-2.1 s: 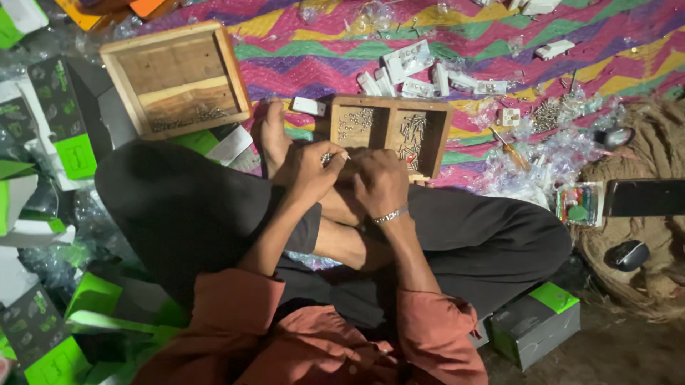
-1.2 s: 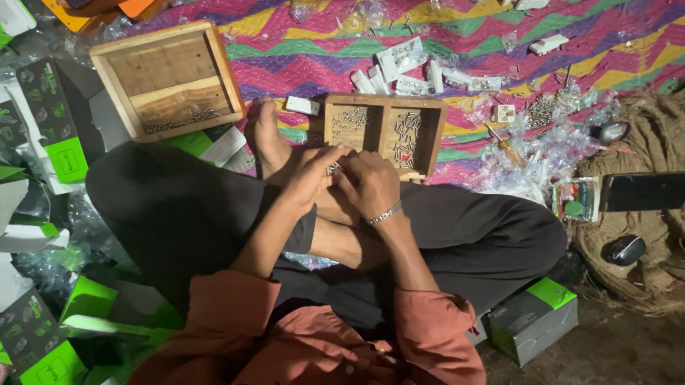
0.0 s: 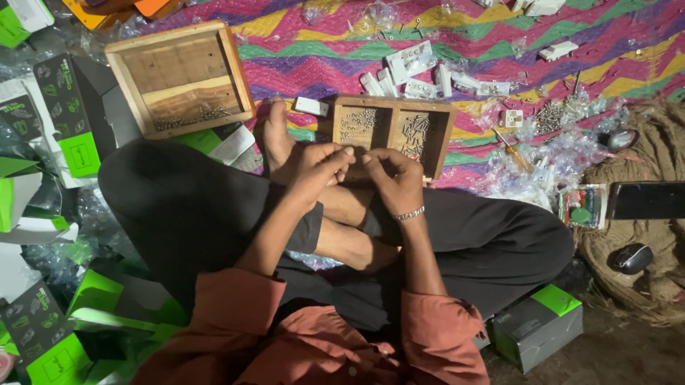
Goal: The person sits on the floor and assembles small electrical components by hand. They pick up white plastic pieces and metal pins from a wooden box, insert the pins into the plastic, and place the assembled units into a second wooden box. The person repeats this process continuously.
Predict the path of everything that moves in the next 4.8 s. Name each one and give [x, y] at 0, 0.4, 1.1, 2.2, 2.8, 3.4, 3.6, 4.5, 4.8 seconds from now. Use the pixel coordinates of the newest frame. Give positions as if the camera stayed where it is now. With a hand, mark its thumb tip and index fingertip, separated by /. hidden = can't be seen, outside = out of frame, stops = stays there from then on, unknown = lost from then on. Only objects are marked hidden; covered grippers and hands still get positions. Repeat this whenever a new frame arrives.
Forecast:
right hand: [368, 159]/[368, 154] [359, 165]/[356, 152] [372, 168]/[365, 160] [359, 178]/[355, 158] [406, 151]/[409, 139] [356, 167]/[359, 163] [364, 167]/[365, 160] [372, 164]/[369, 155] [371, 167]/[367, 153]

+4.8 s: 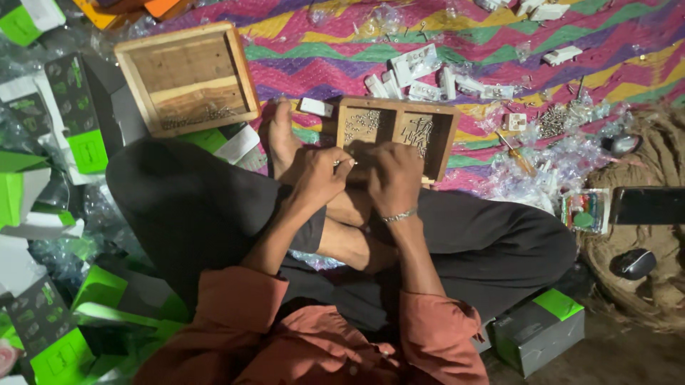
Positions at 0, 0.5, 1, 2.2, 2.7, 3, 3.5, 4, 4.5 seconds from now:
left hand: [351, 161]/[348, 160] [347, 160]/[347, 160] [347, 159]/[347, 158] [354, 160]/[354, 163] [350, 152]/[364, 152] [347, 150]/[362, 151] [346, 150]/[361, 152] [354, 160]/[354, 162] [358, 161]/[358, 164]
right hand: [374, 168]/[370, 155] [372, 168]/[368, 155] [374, 169]/[368, 157] [359, 165]/[361, 159] [367, 168]/[372, 157] [354, 168]/[357, 164] [357, 166]/[358, 157] [358, 167]/[358, 153] [362, 166]/[363, 159]

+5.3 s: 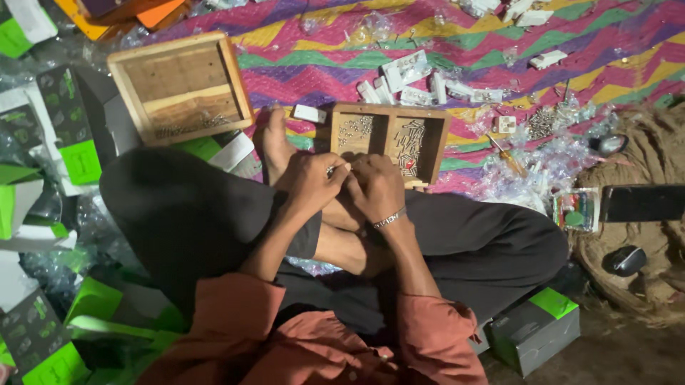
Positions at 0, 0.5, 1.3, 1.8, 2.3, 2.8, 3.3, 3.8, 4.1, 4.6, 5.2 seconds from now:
left hand: [348, 164]/[344, 168] [344, 165]/[343, 165] [351, 166]/[353, 172] [339, 155]/[351, 158] [346, 159]/[358, 160] [348, 164]/[354, 171] [350, 168]/[350, 166] [341, 166]/[342, 160] [338, 167]/[341, 158] [335, 167]/[341, 160] [338, 153]/[352, 153]
right hand: [353, 176]/[355, 166] [371, 170]/[368, 165] [356, 169]/[358, 164] [341, 183]/[346, 169] [355, 169]/[354, 156] [358, 167]/[357, 159] [364, 161]/[362, 158] [379, 158]/[372, 160] [373, 161]/[363, 164] [352, 168]/[350, 161] [371, 164]/[375, 153]

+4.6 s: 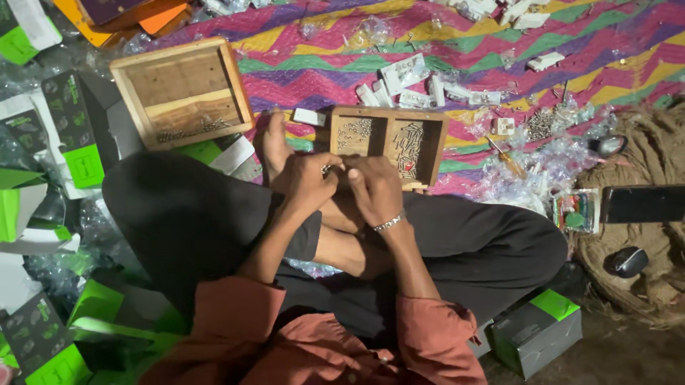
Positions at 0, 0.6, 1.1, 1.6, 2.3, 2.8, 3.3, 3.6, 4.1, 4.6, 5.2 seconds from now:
handful of small metal pins: [326, 170] [340, 173] [340, 179] [329, 168] [327, 170] [325, 168] [335, 172] [332, 175] [328, 168] hidden hidden
left hand: [335, 169]/[342, 162] [338, 155]/[352, 155] [347, 162]/[357, 166] [338, 166]/[342, 165] [333, 169]/[339, 162] [344, 162]/[343, 167] [337, 155]/[352, 159] [337, 156]/[352, 157] [350, 166]/[353, 171] [346, 168]/[346, 166] [346, 168]/[344, 167]
right hand: [352, 170]/[350, 163] [371, 166]/[375, 155] [353, 172]/[355, 163] [358, 168]/[357, 165] [349, 171]/[352, 167] [349, 174]/[350, 164] [345, 180]/[352, 168] [343, 176]/[348, 173] [360, 164]/[361, 160] [362, 178]/[358, 163] [365, 180]/[359, 167]

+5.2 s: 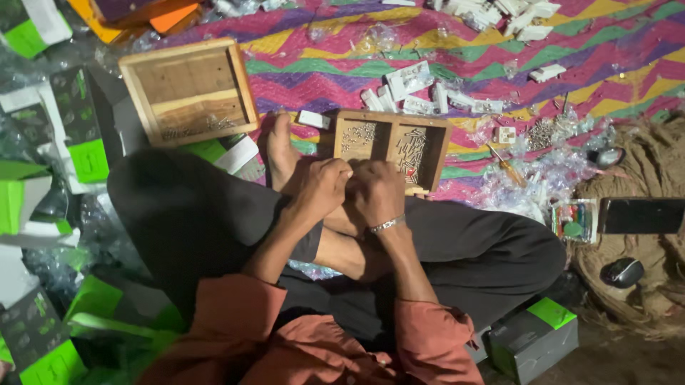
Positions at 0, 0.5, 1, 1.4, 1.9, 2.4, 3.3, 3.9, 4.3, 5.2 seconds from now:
left hand: [348, 172]/[346, 170] [345, 169]/[345, 168] [357, 172]/[358, 177] [345, 158]/[359, 161] [348, 162]/[360, 166] [347, 169]/[345, 170] [344, 167]/[344, 167] [345, 157]/[356, 166] [342, 163]/[355, 162] [344, 170]/[345, 172]
right hand: [366, 183]/[361, 171] [366, 180]/[361, 166] [364, 173]/[368, 173] [346, 184]/[351, 168] [358, 173]/[359, 165] [362, 185]/[360, 167] [366, 179]/[362, 169] [389, 164]/[403, 153] [341, 182]/[350, 176] [384, 167]/[372, 167]

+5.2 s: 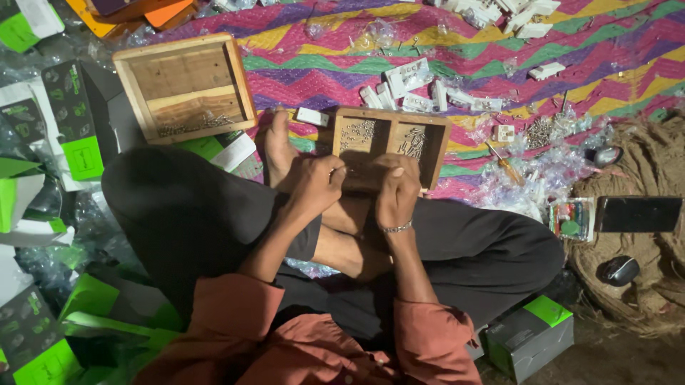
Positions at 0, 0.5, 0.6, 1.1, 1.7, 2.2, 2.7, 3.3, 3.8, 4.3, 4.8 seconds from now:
left hand: [342, 168]/[343, 170] [338, 169]/[345, 163] [344, 166]/[343, 165] [336, 166]/[342, 162] [347, 154]/[358, 165] [347, 160]/[359, 162] [352, 170]/[356, 171] [353, 168]/[353, 173] [351, 170]/[354, 169] [355, 172]/[356, 173] [351, 166]/[353, 165]
right hand: [383, 165]/[370, 165] [375, 166]/[370, 167] [380, 162]/[376, 162] [362, 166]/[362, 167] [379, 165]/[385, 151] [352, 173]/[354, 167] [360, 168]/[363, 161] [361, 171]/[362, 164] [361, 175]/[358, 161] [360, 169]/[359, 162] [351, 174]/[356, 170]

